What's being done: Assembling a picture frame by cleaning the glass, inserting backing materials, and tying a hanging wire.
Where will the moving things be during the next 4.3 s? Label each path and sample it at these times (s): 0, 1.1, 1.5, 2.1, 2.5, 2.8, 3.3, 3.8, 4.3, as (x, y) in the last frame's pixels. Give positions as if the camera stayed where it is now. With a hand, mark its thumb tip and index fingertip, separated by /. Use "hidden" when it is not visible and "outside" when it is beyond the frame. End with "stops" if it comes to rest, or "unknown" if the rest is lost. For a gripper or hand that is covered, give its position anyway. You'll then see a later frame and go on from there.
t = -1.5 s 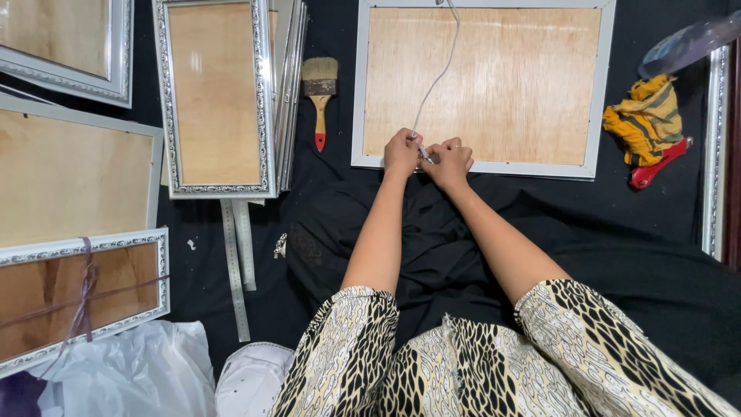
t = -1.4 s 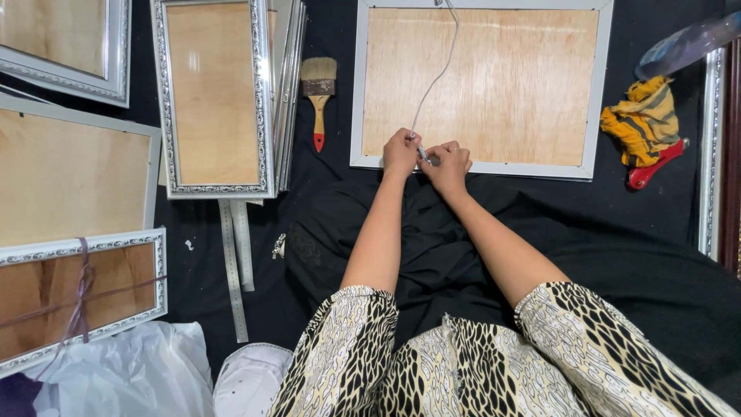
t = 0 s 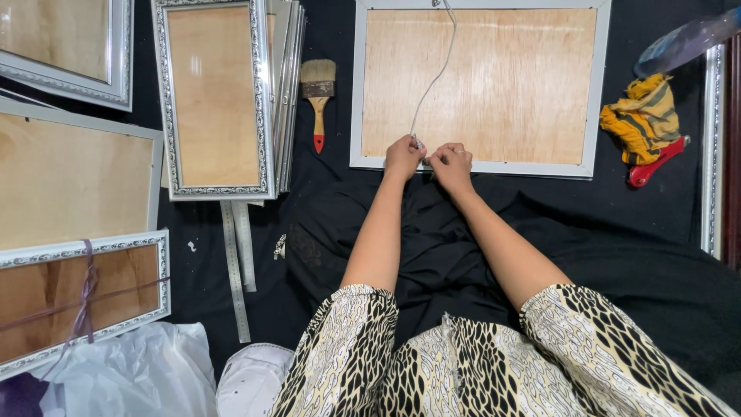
left hand: (425, 152)/(418, 148) (426, 156)/(420, 147) (426, 149)/(421, 145) (433, 132)/(426, 146) (416, 140)/(418, 142) (419, 141)/(419, 143) (419, 141)/(419, 142) (427, 146)/(424, 146) (423, 140)/(420, 143)
right hand: (429, 158)/(433, 163) (428, 155)/(427, 146) (423, 159)/(427, 155) (422, 154)/(427, 149) (426, 149)/(429, 146) (424, 150)/(429, 150) (424, 151)/(425, 153) (415, 167)/(423, 157) (421, 156)/(424, 153)

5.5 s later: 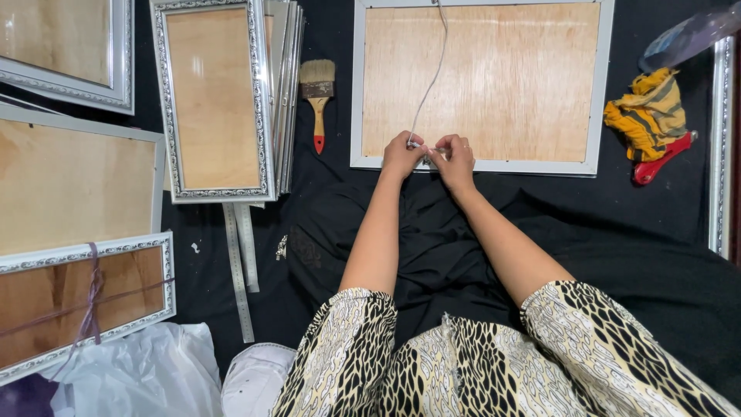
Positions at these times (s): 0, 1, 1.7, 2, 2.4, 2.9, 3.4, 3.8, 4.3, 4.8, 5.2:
left hand: (426, 149)/(422, 143) (433, 153)/(429, 144) (423, 145)/(422, 139) (424, 155)/(419, 151) (425, 158)/(424, 157) (424, 158)/(424, 158) (421, 159)/(422, 158) stops
right hand: (428, 150)/(438, 146) (420, 166)/(426, 158) (423, 155)/(425, 152) (427, 154)/(426, 152) (427, 154)/(428, 153) (427, 154)/(430, 153) (425, 158)/(426, 155) stops

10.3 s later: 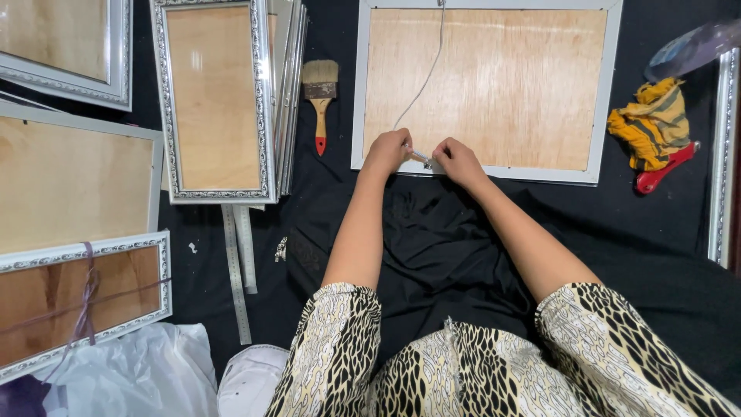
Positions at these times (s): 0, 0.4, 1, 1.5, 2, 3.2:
thin gray hanging wire: (424, 85) (424, 85) (418, 88) (425, 88) (424, 89) (389, 78)
left hand: (413, 152)/(410, 147) (410, 143)/(410, 144) (402, 132)/(405, 135) (417, 166)/(425, 154) (417, 166)/(421, 154) (394, 128)/(385, 118)
right hand: (434, 148)/(436, 151) (410, 144)/(411, 145) (423, 144)/(423, 141) (426, 171)/(429, 165) (423, 167)/(428, 160) (466, 153)/(471, 152)

